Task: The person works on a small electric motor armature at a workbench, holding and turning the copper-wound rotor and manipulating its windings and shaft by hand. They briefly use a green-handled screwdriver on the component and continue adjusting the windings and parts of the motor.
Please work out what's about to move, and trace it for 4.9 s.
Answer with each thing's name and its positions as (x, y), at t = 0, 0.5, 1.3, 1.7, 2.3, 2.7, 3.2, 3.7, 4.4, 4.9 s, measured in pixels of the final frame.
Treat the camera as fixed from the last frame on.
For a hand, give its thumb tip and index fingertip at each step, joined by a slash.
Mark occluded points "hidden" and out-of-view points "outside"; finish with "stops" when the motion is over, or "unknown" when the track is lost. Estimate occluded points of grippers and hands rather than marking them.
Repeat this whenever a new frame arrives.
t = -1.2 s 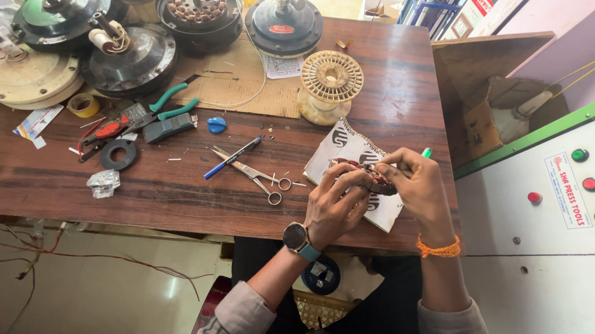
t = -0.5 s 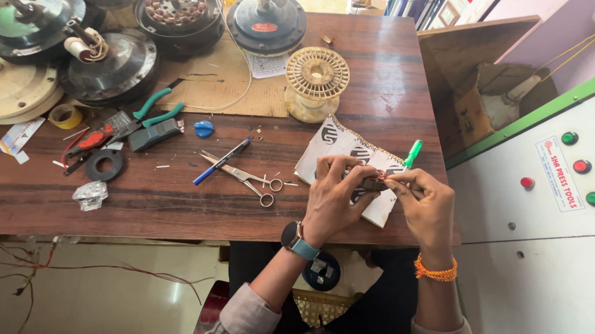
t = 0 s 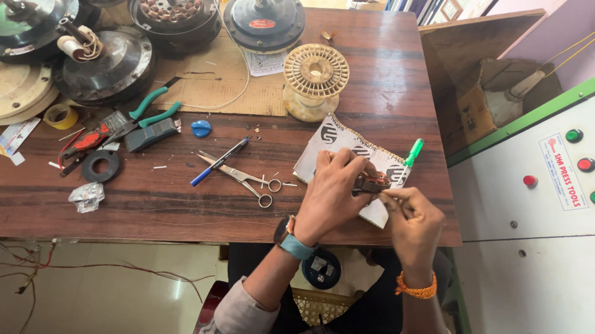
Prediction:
copper-wound motor armature: (366, 182) (360, 176) (359, 170) (358, 173) (364, 174) (362, 174) (362, 179) (360, 174) (352, 169) (364, 171)
left hand: (371, 195)/(371, 170) (333, 202)/(366, 199) (348, 185)/(340, 184) (352, 187)/(345, 184) (366, 198)/(361, 164) (364, 195)/(363, 168) (348, 206)/(376, 197) (354, 205)/(368, 201) (351, 182)/(345, 178) (368, 198)/(377, 170)
right hand: (383, 194)/(387, 192) (360, 217)/(360, 214) (368, 184)/(374, 178) (367, 163)/(368, 159) (370, 155)/(374, 151) (379, 189)/(384, 187) (361, 210)/(363, 205) (351, 221)/(355, 217) (366, 168)/(370, 163) (380, 154)/(381, 150)

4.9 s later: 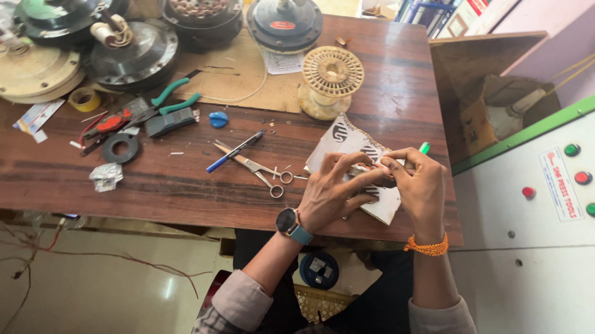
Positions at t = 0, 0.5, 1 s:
left hand: (373, 200)/(383, 172) (375, 193)/(379, 170) (350, 206)/(378, 200)
right hand: (386, 158)/(387, 155) (391, 193)/(395, 191) (364, 211)/(367, 208)

